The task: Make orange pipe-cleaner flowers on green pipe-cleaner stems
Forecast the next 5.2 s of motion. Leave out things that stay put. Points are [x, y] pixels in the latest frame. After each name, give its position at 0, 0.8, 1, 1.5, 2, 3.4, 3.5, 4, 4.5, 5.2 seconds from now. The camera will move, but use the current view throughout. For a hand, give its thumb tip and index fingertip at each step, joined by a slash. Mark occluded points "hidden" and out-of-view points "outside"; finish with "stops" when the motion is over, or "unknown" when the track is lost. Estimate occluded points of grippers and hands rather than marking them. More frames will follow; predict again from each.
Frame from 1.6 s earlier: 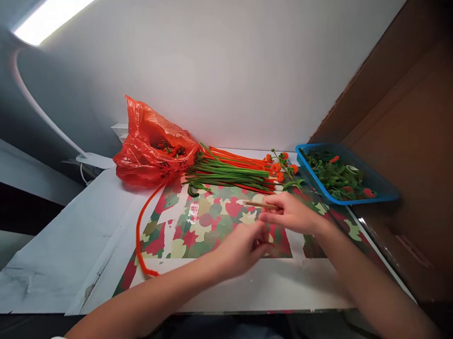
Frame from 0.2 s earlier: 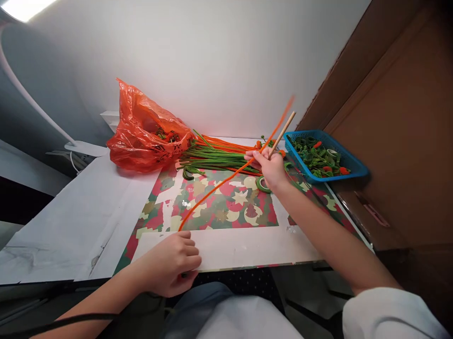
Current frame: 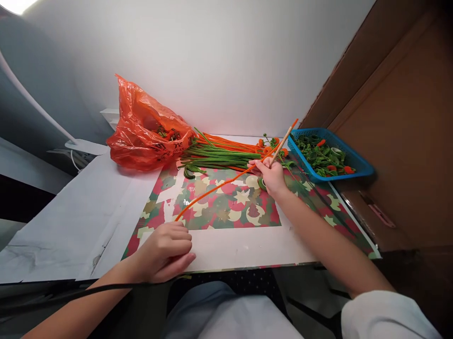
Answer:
long orange pipe cleaner: [237, 176] [221, 147] [220, 145] [221, 143] [222, 144] [220, 150] stops
thin wooden stick: [280, 145] [245, 174] [233, 200] [234, 201] [236, 198] [238, 201] [238, 203] [238, 200] [235, 204] [236, 205]
left hand: [192, 253]/[176, 266] [217, 188]/[216, 198] [215, 184]/[217, 197] [220, 194]/[223, 202] [219, 196]/[221, 197] [218, 199]/[229, 194] [218, 200]/[230, 196] [217, 195]/[225, 179] [216, 197]/[226, 194] [219, 198]/[225, 196]
right hand: [253, 157]/[266, 166] [246, 182]/[241, 187] [236, 202]/[237, 210] [236, 204]/[241, 214] [239, 200]/[244, 210] [240, 204]/[246, 213] [240, 205]/[247, 214] [238, 202]/[246, 212] [236, 206]/[241, 216] [237, 205]/[244, 217]

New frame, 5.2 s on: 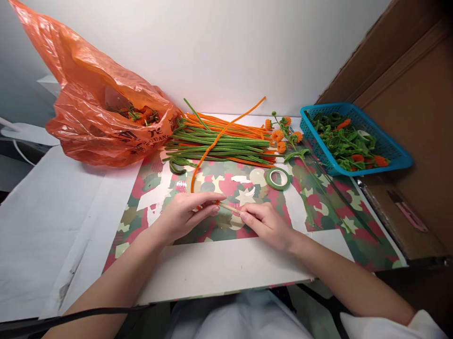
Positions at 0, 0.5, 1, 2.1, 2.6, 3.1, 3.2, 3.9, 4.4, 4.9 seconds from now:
long orange pipe cleaner: [214, 144] [214, 144] [215, 143] [216, 142] [216, 141] [217, 142] [217, 141] [216, 141] [216, 135] [219, 155]
thin wooden stick: [239, 213] [240, 212] [240, 211] [239, 208] [241, 207] [241, 207] [241, 207] [240, 207] [241, 210] [252, 250]
left hand: [217, 206]/[225, 201] [217, 205]/[227, 200] [221, 204]/[225, 204] [221, 204]/[219, 207] [220, 202]/[215, 210] [221, 203]/[215, 210] [222, 202]/[217, 210] [223, 200]/[219, 210] [220, 208]/[220, 212] [245, 252]/[250, 252]
right hand: [241, 213]/[250, 227] [241, 213]/[247, 226] [242, 213]/[242, 221] [241, 211]/[241, 217] [241, 210]/[238, 215] [240, 209]/[238, 214] [240, 210]/[237, 214] [239, 208]/[238, 211] [242, 213]/[240, 214] [228, 215]/[218, 223]

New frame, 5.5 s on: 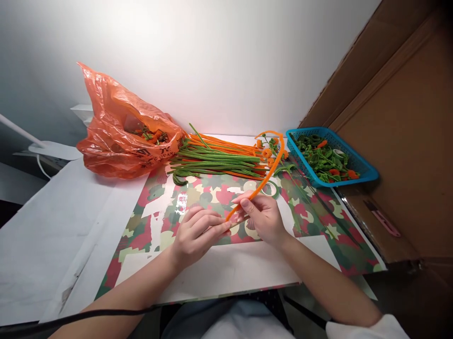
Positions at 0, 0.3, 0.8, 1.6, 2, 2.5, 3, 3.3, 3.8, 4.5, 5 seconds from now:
long orange pipe cleaner: [273, 169] [266, 168] [261, 163] [280, 149] [311, 182] [318, 228] [290, 240] [288, 242] [293, 244] [304, 231] [307, 230]
thin wooden stick: [234, 226] [237, 228] [237, 227] [240, 220] [236, 220] [235, 213] [237, 205] [240, 200] [244, 193] [249, 200] [253, 203]
left hand: [228, 230]/[230, 228] [230, 233]/[230, 231] [232, 230]/[231, 229] [229, 222]/[227, 223] [226, 216]/[224, 220] [222, 212]/[220, 218] [222, 209]/[219, 213] [222, 206]/[218, 211] [219, 202]/[219, 201] [217, 201]/[217, 207] [222, 205]/[225, 213]
right hand: [241, 199]/[232, 207] [237, 201]/[231, 212] [235, 203]/[231, 213] [239, 203]/[233, 208] [238, 202]/[231, 209] [239, 201]/[232, 206] [237, 206]/[229, 213] [237, 210]/[229, 217] [230, 219]/[226, 227] [226, 214]/[227, 209] [230, 209]/[227, 207]

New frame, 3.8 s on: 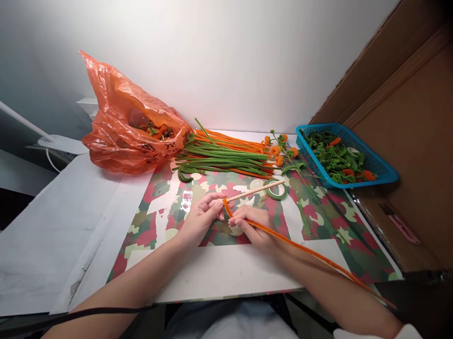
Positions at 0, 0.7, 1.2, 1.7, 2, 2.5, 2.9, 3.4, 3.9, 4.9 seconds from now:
long orange pipe cleaner: [304, 250] [316, 236] [321, 235] [309, 226] [306, 231] [300, 238] [299, 236] [301, 235] [302, 232] [300, 226]
thin wooden stick: [251, 192] [256, 200] [260, 204] [260, 201] [260, 200] [260, 202] [259, 199] [260, 199] [258, 195] [254, 192]
left hand: [226, 201]/[225, 199] [223, 201]/[223, 206] [228, 205]/[231, 212] [231, 205]/[223, 223] [233, 208]/[222, 227] [235, 213]/[220, 230] [229, 212]/[230, 220] [228, 216]/[230, 225] [232, 216]/[224, 233] [229, 215]/[226, 218]
right hand: [237, 219]/[232, 227] [233, 214]/[233, 208] [237, 209]/[234, 207] [233, 215]/[226, 211] [232, 216]/[227, 215] [231, 218]/[229, 218] [232, 215]/[231, 215] [233, 213]/[232, 215] [232, 217]/[229, 219] [231, 210]/[233, 212]

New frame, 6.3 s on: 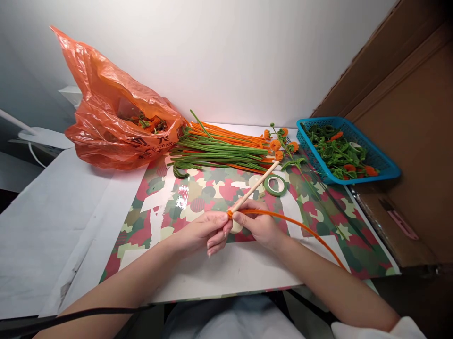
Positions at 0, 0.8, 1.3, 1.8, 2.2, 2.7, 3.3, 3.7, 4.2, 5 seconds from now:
left hand: [231, 214]/[223, 234] [226, 212]/[227, 213] [227, 213]/[226, 225] [228, 211]/[230, 209] [227, 209]/[229, 208] [230, 209]/[231, 215] [230, 211]/[232, 217] [235, 209]/[230, 225] [234, 211]/[225, 229] [232, 212]/[227, 230]
right hand: [231, 216]/[229, 216] [233, 204]/[231, 206] [230, 208]/[229, 212] [233, 204]/[231, 208] [234, 204]/[231, 208] [233, 206]/[232, 209] [233, 206]/[233, 211] [233, 208]/[229, 209] [234, 210]/[231, 213] [235, 211]/[230, 212]

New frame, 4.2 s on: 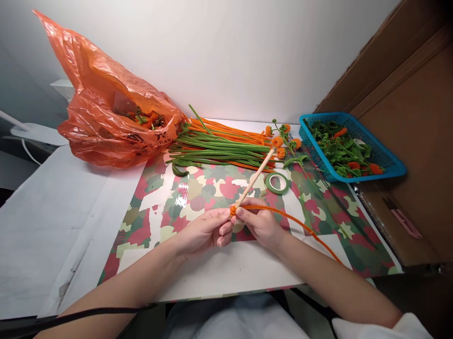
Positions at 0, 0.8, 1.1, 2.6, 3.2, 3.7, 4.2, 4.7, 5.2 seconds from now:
long orange pipe cleaner: [299, 222] [300, 222] [300, 225] [301, 228] [306, 223] [308, 223] [308, 225] [322, 195] [323, 257]
thin wooden stick: [253, 182] [251, 185] [254, 185] [260, 186] [260, 187] [252, 189] [262, 191] [261, 231] [248, 190]
left hand: [235, 211]/[226, 229] [233, 211]/[228, 230] [231, 217]/[229, 219] [233, 216]/[231, 214] [228, 211]/[229, 226] [224, 210]/[221, 221] [223, 202]/[216, 221] [231, 226]/[209, 239] [220, 203]/[209, 221]
right hand: [235, 210]/[232, 212] [236, 211]/[231, 212] [235, 207]/[232, 209] [237, 204]/[231, 208] [238, 204]/[235, 210] [252, 193]/[252, 211] [238, 209]/[240, 223] [242, 216]/[254, 225] [236, 208]/[232, 215]

